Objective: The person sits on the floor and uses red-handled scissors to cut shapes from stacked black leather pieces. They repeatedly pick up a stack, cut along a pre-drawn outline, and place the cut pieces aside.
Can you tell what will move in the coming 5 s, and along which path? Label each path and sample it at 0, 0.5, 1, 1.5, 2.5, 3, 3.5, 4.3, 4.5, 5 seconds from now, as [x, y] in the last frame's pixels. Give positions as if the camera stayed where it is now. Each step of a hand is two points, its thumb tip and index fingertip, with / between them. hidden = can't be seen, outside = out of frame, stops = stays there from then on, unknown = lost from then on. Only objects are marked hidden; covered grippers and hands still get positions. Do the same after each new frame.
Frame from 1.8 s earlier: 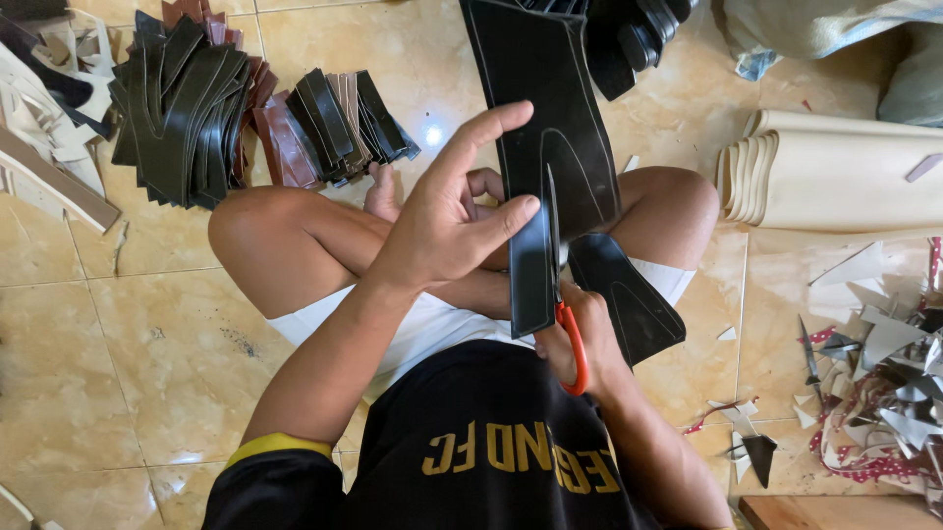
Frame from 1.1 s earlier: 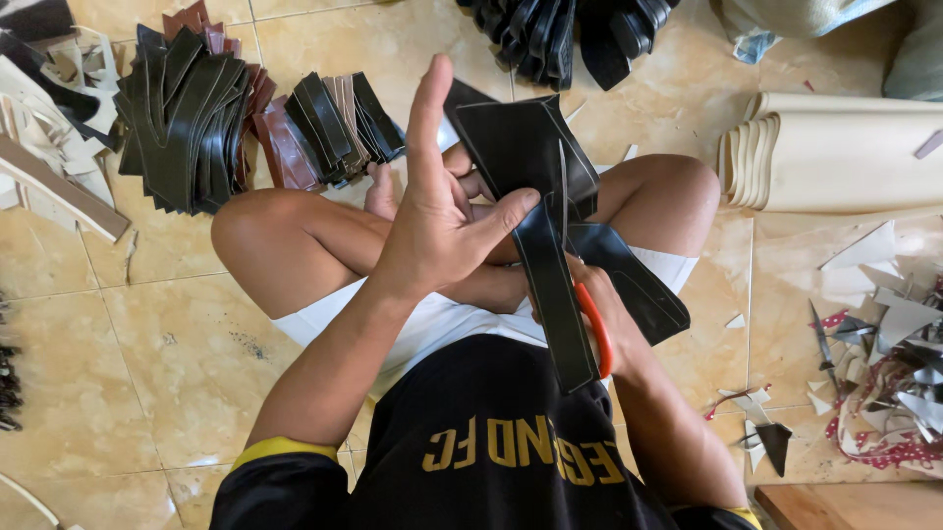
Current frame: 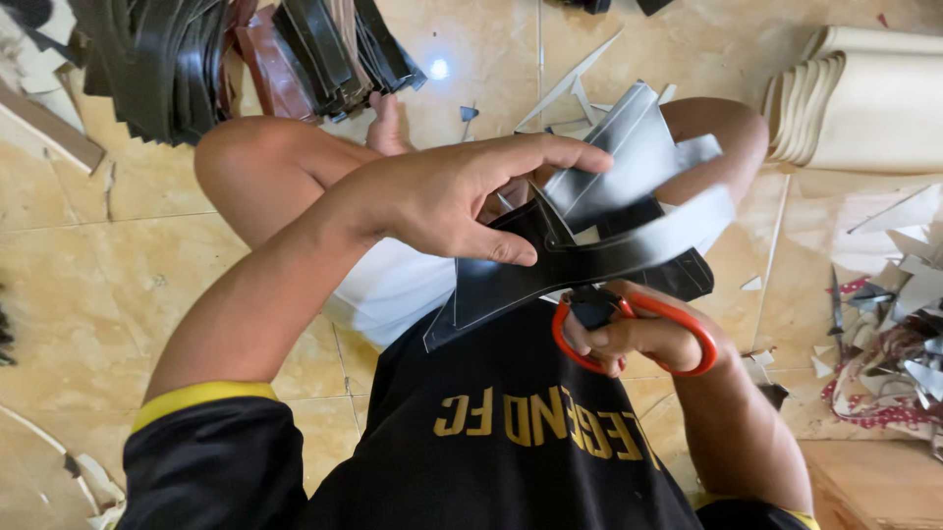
red-handled scissors: [597, 302] [613, 307] [620, 299] [623, 326] [614, 222] [584, 275] [710, 228] [647, 257] [624, 277] [624, 262]
black leather piece with outline: [560, 250] [603, 173] [594, 162] [604, 183] [621, 267] outside [627, 206] [574, 160] [576, 168] [576, 170]
left hand: [534, 269]/[613, 163] [558, 248]/[560, 108] [545, 208]/[550, 102] [561, 213]/[555, 99] [612, 193]/[619, 127] [453, 52]/[453, 36] [580, 247]/[571, 218] [579, 179]/[586, 137] [567, 196]/[573, 169] [582, 210]/[590, 142]
right hand: [594, 341]/[590, 344] [584, 333]/[565, 325] [583, 313]/[573, 314] [573, 308]/[566, 277] [585, 243]/[585, 215] [564, 285]/[571, 313] [654, 224]/[634, 206] [596, 263]/[587, 250] [593, 285]/[594, 262] [592, 269]/[578, 271]

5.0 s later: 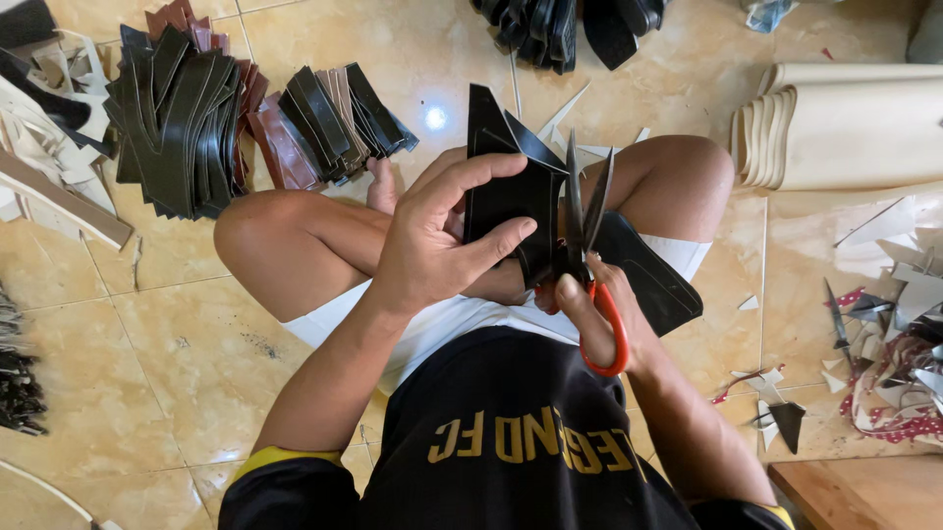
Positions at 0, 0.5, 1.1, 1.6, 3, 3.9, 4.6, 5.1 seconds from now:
red-handled scissors: [585, 268] [571, 278] [578, 284] [601, 284] [573, 286] [604, 273] [759, 263] [618, 281]
black leather piece with outline: [516, 191] [526, 197] [535, 268] [482, 155] [486, 149] [102, 154] [177, 147] [177, 147]
black leather piece with outline: [648, 277] [648, 277] [648, 277] [648, 277] [648, 277] [648, 277] [620, 254] [481, 129]
left hand: [529, 224]/[522, 166] [537, 234]/[533, 173] [526, 290]/[547, 251] [481, 208]/[474, 130] [496, 204]/[500, 165] [157, 168]/[134, 163] [580, 306]/[594, 275] [497, 188]/[489, 122]
right hand: [554, 277]/[549, 283] [548, 276]/[555, 294] [558, 301]/[568, 277] [574, 293]/[574, 296] [557, 301]/[576, 310] [592, 286]/[601, 286] [688, 290]/[700, 273] [596, 287]/[590, 303]

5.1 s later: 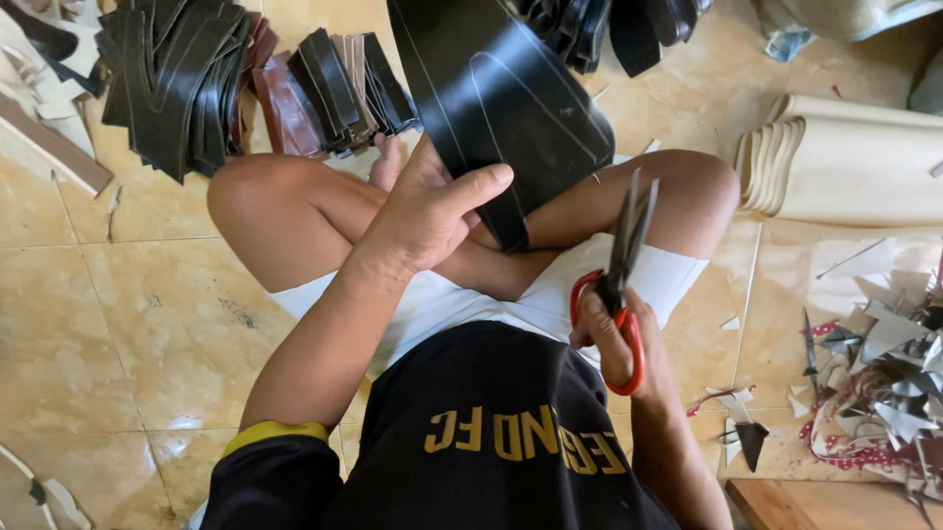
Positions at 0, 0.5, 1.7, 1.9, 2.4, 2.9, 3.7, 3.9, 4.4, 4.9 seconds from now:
red-handled scissors: [614, 287] [567, 291] [570, 289] [569, 305] [585, 277] [589, 290] [588, 340] [604, 370] [610, 356] [586, 356]
black leather piece with outline: [501, 110] [550, 116] [547, 142] [532, 151] [546, 178] [560, 214] [625, 221] [625, 239] [609, 217] [590, 201]
left hand: [508, 177]/[507, 104] [526, 202]/[534, 119] [545, 226]/[550, 133] [520, 175]/[524, 99] [529, 198]/[539, 139] [498, 234]/[527, 250] [528, 288]/[588, 196] [531, 303]/[581, 205] [549, 304]/[564, 179] [554, 271]/[550, 162]
right hand: [593, 292]/[583, 306] [535, 297]/[543, 275] [544, 290]/[555, 288] [543, 307]/[547, 298] [534, 289]/[532, 236] [556, 292]/[543, 286] [589, 379]/[562, 361] [609, 407]/[602, 416] [574, 385]/[554, 381] [542, 327]/[535, 327]

